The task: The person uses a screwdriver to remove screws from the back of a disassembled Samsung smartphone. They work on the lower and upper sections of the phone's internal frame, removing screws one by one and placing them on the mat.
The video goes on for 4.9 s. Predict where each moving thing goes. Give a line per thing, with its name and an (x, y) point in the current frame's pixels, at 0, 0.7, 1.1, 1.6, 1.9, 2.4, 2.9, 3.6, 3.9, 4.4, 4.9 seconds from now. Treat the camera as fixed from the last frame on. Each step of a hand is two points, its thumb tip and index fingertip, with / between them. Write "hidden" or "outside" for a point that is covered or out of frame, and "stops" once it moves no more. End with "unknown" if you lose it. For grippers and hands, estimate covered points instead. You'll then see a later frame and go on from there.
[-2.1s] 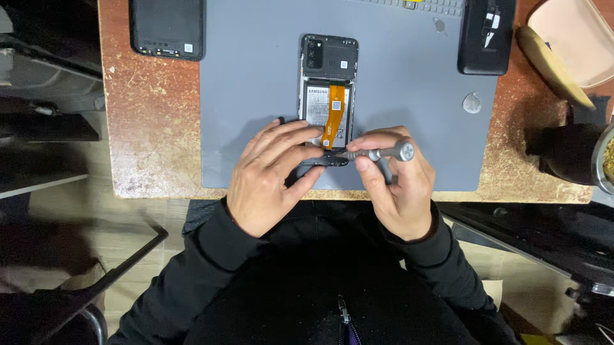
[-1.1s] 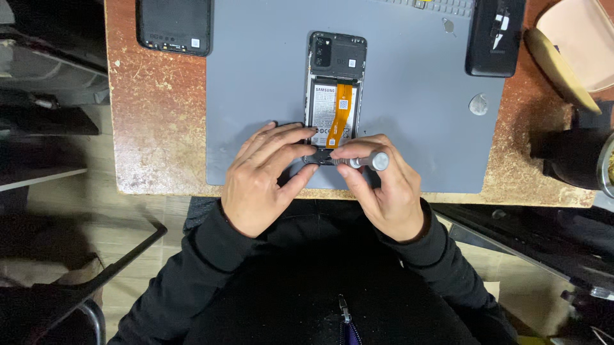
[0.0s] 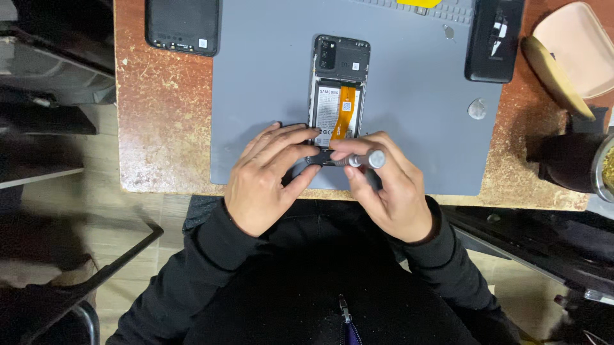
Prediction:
silver precision screwdriver: (356, 160) (355, 167) (350, 163) (357, 160) (357, 160) (352, 172) (356, 157) (358, 160) (355, 160) (368, 158) (418, 148)
right hand: (347, 168)/(339, 150) (332, 175)/(339, 156) (337, 171)/(340, 154) (342, 168)/(338, 153) (344, 167)/(339, 153) (335, 175)/(335, 157) (346, 164)/(343, 151) (346, 166)/(345, 152) (342, 169)/(345, 156) (358, 163)/(360, 151) (406, 152)/(414, 142)

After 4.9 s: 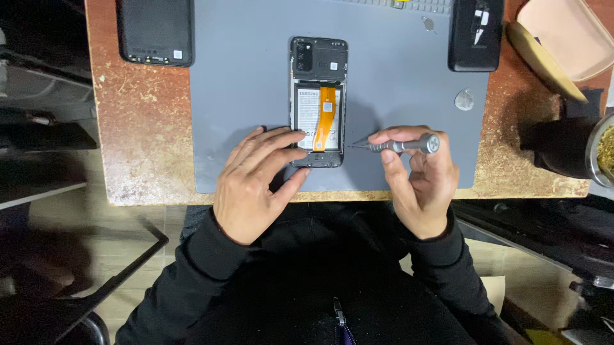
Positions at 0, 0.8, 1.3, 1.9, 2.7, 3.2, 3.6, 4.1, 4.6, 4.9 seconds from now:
silver precision screwdriver: (399, 147) (399, 143) (401, 144) (416, 146) (366, 154) (344, 149) (341, 150) (343, 151) (339, 155) (332, 163)
left hand: (307, 165)/(303, 155) (357, 160)/(350, 145) (360, 147)/(350, 142) (356, 136)/(352, 138) (300, 162)/(292, 137) stops
right hand: (387, 151)/(395, 140) (389, 147)/(397, 137) (390, 148)/(398, 139) (406, 148)/(416, 140) (355, 159)/(362, 151) (334, 154)/(340, 145) (332, 154)/(338, 146) (332, 155)/(338, 147) (328, 161)/(321, 150) (312, 169)/(311, 154)

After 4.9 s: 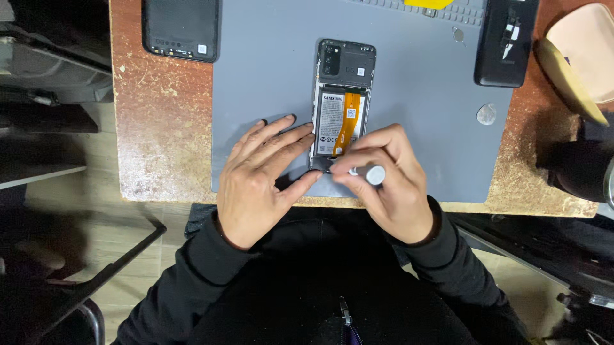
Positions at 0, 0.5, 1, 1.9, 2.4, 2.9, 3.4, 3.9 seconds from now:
silver precision screwdriver: (359, 172) (357, 158) (350, 165) (361, 158) (358, 164) (359, 154) (359, 158) (375, 156)
right hand: (337, 177)/(336, 161) (344, 166)/(344, 145) (339, 171)/(340, 156) (350, 164)/(348, 152) (335, 170)/(340, 152) (346, 164)/(348, 147) (341, 167)/(347, 150) (356, 157)/(357, 143)

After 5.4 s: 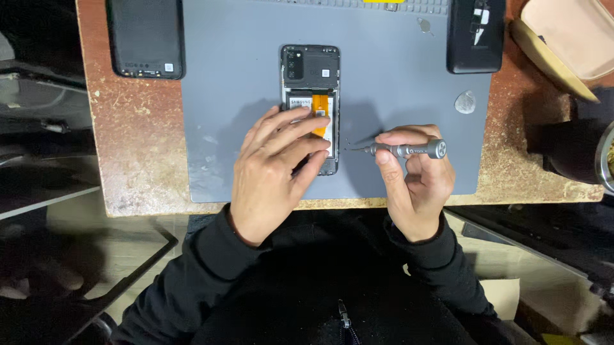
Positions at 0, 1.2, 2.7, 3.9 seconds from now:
silver precision screwdriver: (400, 149) (316, 160) (300, 163) (298, 166)
left hand: (325, 146)/(324, 149) (278, 172)/(275, 158) stops
right hand: (384, 149)/(387, 140) (298, 161)/(301, 152) (284, 170)/(286, 154) (284, 168)/(282, 151)

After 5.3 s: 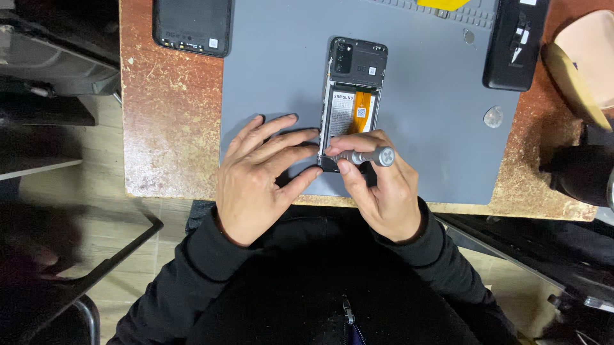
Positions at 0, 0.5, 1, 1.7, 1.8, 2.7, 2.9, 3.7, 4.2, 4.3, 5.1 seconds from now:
silver precision screwdriver: (358, 157) (350, 162) (348, 155) (347, 152) (346, 154) (356, 154) (367, 154) (442, 152) (455, 153) (458, 154) (370, 168)
left hand: (320, 165)/(317, 149) (321, 165)/(317, 150) (321, 165)/(317, 150) (320, 165)/(318, 149) (320, 166)/(318, 150) (320, 166)/(316, 151) (322, 166)/(318, 151) (396, 155)/(391, 147) (396, 143)/(393, 140) (392, 142)/(391, 137) (323, 168)/(317, 157)
right hand: (344, 161)/(339, 145) (335, 165)/(334, 150) (335, 165)/(338, 146) (334, 163)/(338, 145) (332, 164)/(334, 146) (339, 157)/(337, 144) (348, 156)/(347, 145) (426, 151)/(426, 142) (438, 150)/(439, 143) (439, 151)/(441, 144) (351, 171)/(355, 160)

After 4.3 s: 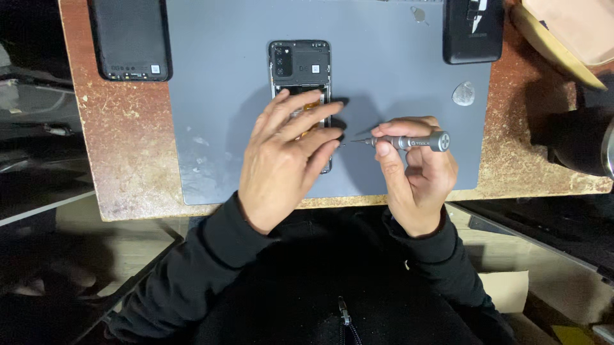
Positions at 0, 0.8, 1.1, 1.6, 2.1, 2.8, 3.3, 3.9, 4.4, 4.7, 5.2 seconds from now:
silver precision screwdriver: (404, 142) (311, 169) (305, 171) (302, 174) (287, 180) (285, 178) (283, 177) (282, 183) (286, 170) (300, 165) (352, 154)
left hand: (339, 138)/(338, 133) (272, 174)/(266, 163) (269, 171)/(265, 167) (267, 172)/(265, 166) (267, 173)/(265, 167) (265, 174)/(265, 166) (265, 173)/(265, 166) (266, 174)/(266, 166) (266, 174)/(266, 167) (268, 174)/(266, 168) (271, 170)/(269, 161)
right hand: (384, 141)/(386, 134) (294, 174)/(295, 162) (288, 175)/(289, 163) (286, 176)/(287, 165) (275, 186)/(273, 172) (273, 187)/(269, 172) (274, 189)/(274, 170) (267, 191)/(269, 173) (275, 180)/(275, 166) (286, 171)/(285, 161) (337, 159)/(339, 149)

